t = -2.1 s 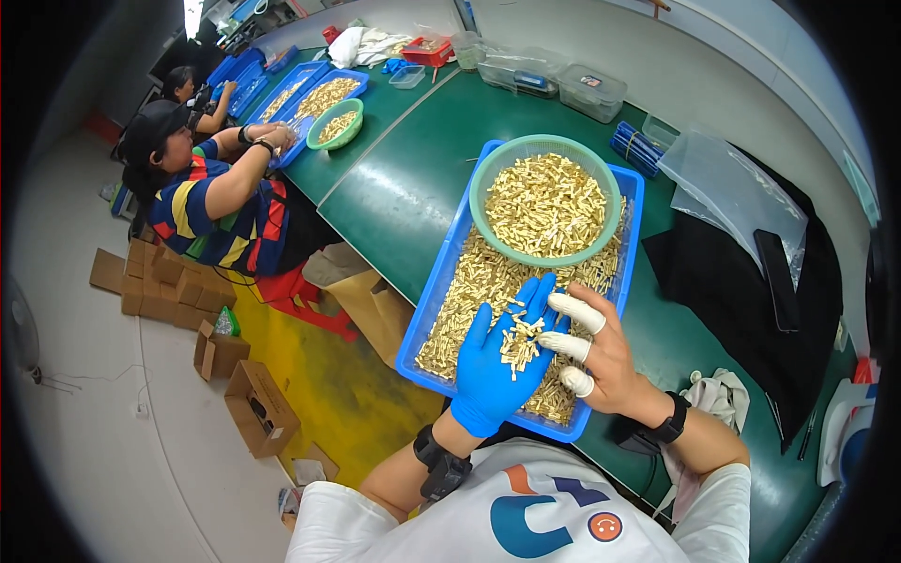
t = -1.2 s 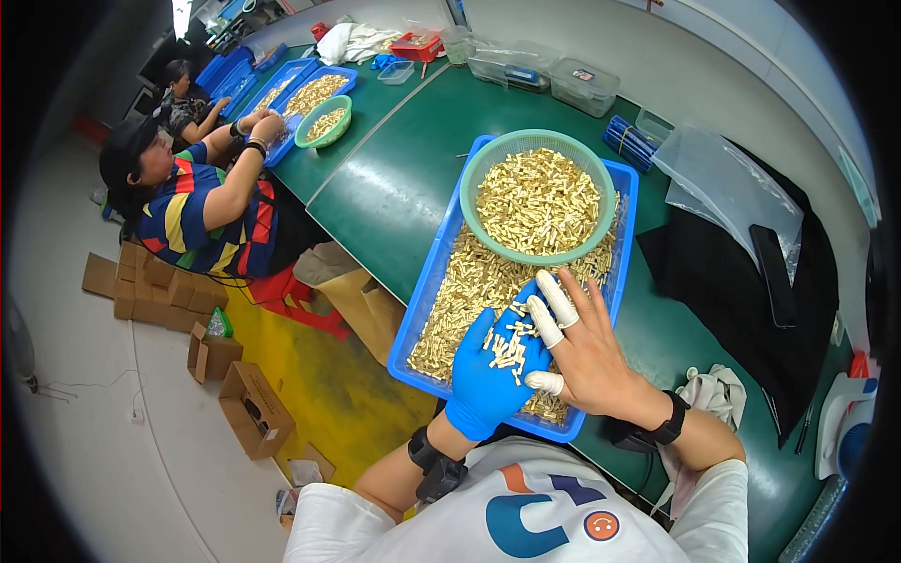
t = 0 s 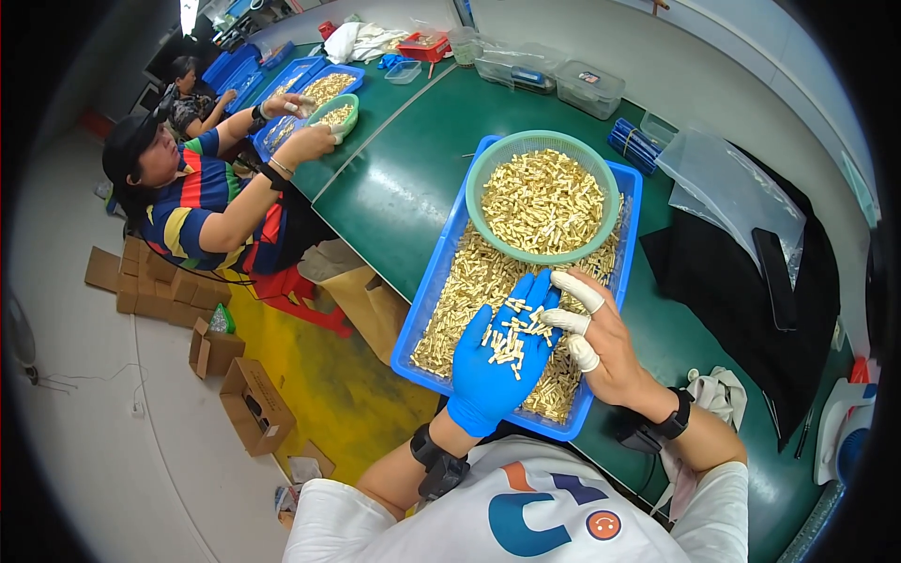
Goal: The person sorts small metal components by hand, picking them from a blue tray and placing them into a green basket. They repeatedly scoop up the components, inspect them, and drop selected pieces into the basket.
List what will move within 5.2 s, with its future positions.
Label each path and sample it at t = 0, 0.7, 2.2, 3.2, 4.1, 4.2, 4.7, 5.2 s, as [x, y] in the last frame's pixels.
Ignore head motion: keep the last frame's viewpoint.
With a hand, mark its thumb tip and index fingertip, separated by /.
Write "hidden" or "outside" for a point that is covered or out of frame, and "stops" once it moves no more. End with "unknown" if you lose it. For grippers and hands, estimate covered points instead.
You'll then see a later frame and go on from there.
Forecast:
left hand: [486, 305]/[529, 275] [486, 155]/[508, 154] [496, 299]/[524, 289] [501, 311]/[544, 291] [493, 305]/[536, 279] [491, 306]/[534, 279] [492, 305]/[533, 275] [503, 312]/[544, 281]
right hand: [575, 338]/[554, 309] [579, 323]/[563, 289] [572, 330]/[559, 297] [527, 386]/[519, 334] [537, 375]/[536, 315] [542, 370]/[541, 312] [565, 350]/[566, 294] [551, 355]/[550, 303]

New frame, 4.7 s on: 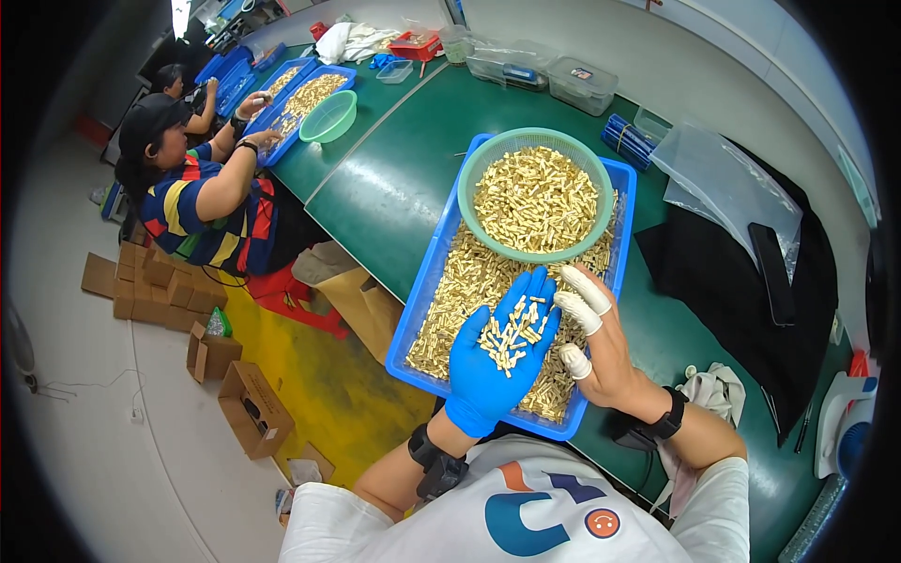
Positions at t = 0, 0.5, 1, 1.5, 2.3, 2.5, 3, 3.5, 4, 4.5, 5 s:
handful of small brass components: [512, 335] [519, 339] [518, 340] [516, 339] [468, 290] [465, 192] hidden hidden hidden hidden hidden
handful of small brass components: hidden hidden hidden hidden hidden hidden hidden hidden [500, 318] [517, 338] [522, 345]
left hand: [485, 305]/[527, 274] [497, 312]/[537, 280] [480, 301]/[537, 278] [486, 304]/[532, 277] [437, 257]/[478, 226] [440, 158]/[474, 144] [542, 358]/[556, 318] [509, 356]/[512, 332] [509, 295]/[517, 304] [492, 300]/[533, 272] [498, 310]/[540, 285]
right hand: [560, 349]/[560, 292] [546, 354]/[543, 302] [543, 384]/[527, 334] [530, 389]/[519, 345] [560, 362]/[547, 308] [554, 360]/[544, 306] [594, 327]/[573, 275] [578, 328]/[563, 281] [581, 324]/[563, 284] [551, 362]/[542, 316] [523, 406]/[505, 351]

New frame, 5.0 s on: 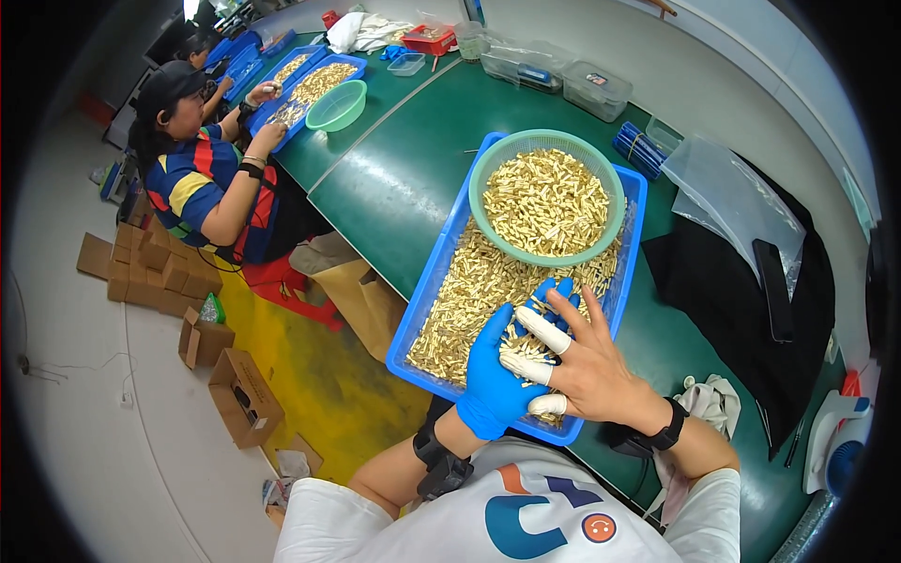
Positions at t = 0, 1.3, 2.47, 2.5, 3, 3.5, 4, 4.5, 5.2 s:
handful of small brass components: [527, 348] [519, 337] [521, 330] [521, 330] [523, 332] [522, 330] [499, 211] hidden hidden
left hand: [504, 311]/[548, 288] [492, 305]/[537, 279] [487, 301]/[529, 269] [488, 301]/[529, 268] [491, 302]/[533, 270] [491, 300]/[528, 266] [470, 180]/[503, 153] [497, 199]/[514, 204] [492, 297]/[485, 263]
right hand: [525, 410]/[510, 353] [535, 391]/[526, 335] [547, 366]/[555, 302] [546, 366]/[554, 302] [549, 366]/[553, 302] [603, 324]/[595, 272] [595, 322]/[586, 271] [591, 320]/[583, 275] [576, 324]/[569, 280]

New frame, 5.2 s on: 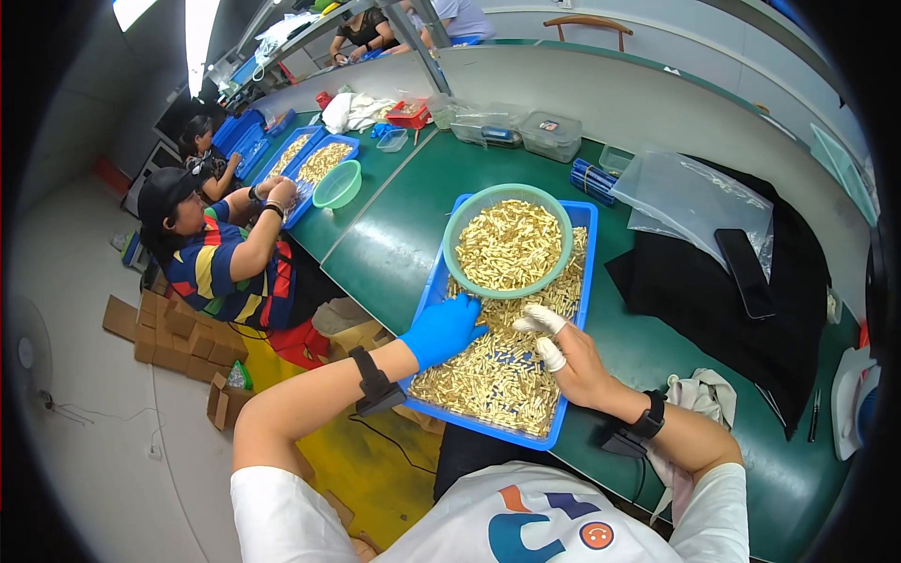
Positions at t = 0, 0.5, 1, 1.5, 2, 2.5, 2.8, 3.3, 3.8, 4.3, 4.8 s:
handful of small brass components: hidden [482, 363] [500, 357] [500, 364] [495, 371] [493, 362] [495, 363] [496, 364] [499, 369] [499, 367] [494, 363]
left hand: [482, 336]/[473, 308] [489, 335]/[497, 342] [475, 335]/[505, 309] [479, 334]/[514, 311] [481, 339]/[514, 315] [467, 333]/[502, 306] [469, 335]/[505, 307] [474, 333]/[511, 307] [480, 336]/[516, 312] [483, 335]/[519, 311] [474, 334]/[508, 307]
right hand: [539, 342]/[531, 307] [542, 340]/[530, 310] [528, 368]/[518, 325] [515, 419]/[488, 381] [511, 405]/[499, 346] [542, 363]/[531, 305] [533, 379]/[517, 335] [517, 405]/[504, 363] [510, 399]/[501, 353] [507, 405]/[497, 355] [517, 387]/[507, 335]

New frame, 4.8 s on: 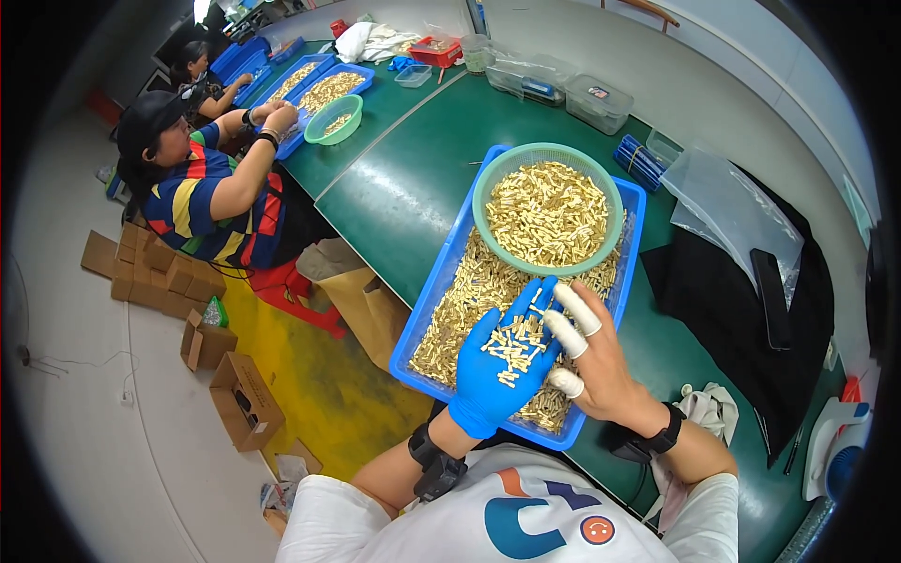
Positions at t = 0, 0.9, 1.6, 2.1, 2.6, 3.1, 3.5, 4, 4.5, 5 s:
handful of small brass components: hidden hidden hidden hidden hidden [490, 335] [518, 343] [518, 352] [519, 347] [524, 352]
left hand: [498, 309]/[539, 283] [487, 296]/[529, 271] [514, 168]/[532, 178] [526, 337]/[547, 307] [488, 330]/[482, 307] [497, 305]/[512, 315] [496, 312]/[529, 290] [501, 320]/[525, 314] [492, 312]/[531, 287] [507, 316]/[552, 297]
right hand: [545, 381]/[539, 318] [580, 346]/[574, 294] [576, 339]/[571, 298] [576, 337]/[570, 302] [566, 337]/[561, 299] [578, 332]/[564, 297] [583, 337]/[567, 306] [583, 341]/[569, 310] [560, 379]/[548, 329] [522, 413]/[512, 354]

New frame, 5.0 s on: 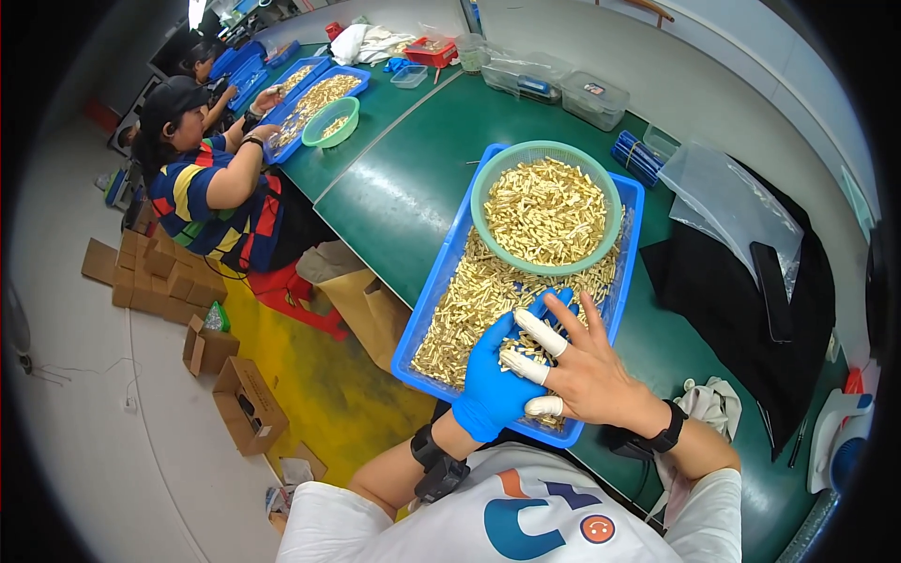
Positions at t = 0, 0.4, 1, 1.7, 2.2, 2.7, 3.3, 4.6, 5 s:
left hand: [508, 314]/[552, 294] [502, 317]/[541, 299] [500, 314]/[544, 293] [496, 310]/[539, 285] [492, 310]/[535, 283] [488, 312]/[540, 286] [497, 312]/[541, 288] [495, 280]/[492, 259] [481, 342]/[467, 317]
right hand: [524, 411]/[513, 353] [530, 385]/[536, 313] [536, 406]/[518, 349] [549, 359]/[562, 295] [549, 360]/[561, 301] [536, 384]/[529, 328] [536, 379]/[538, 316] [552, 348]/[556, 298] [547, 351]/[548, 303]

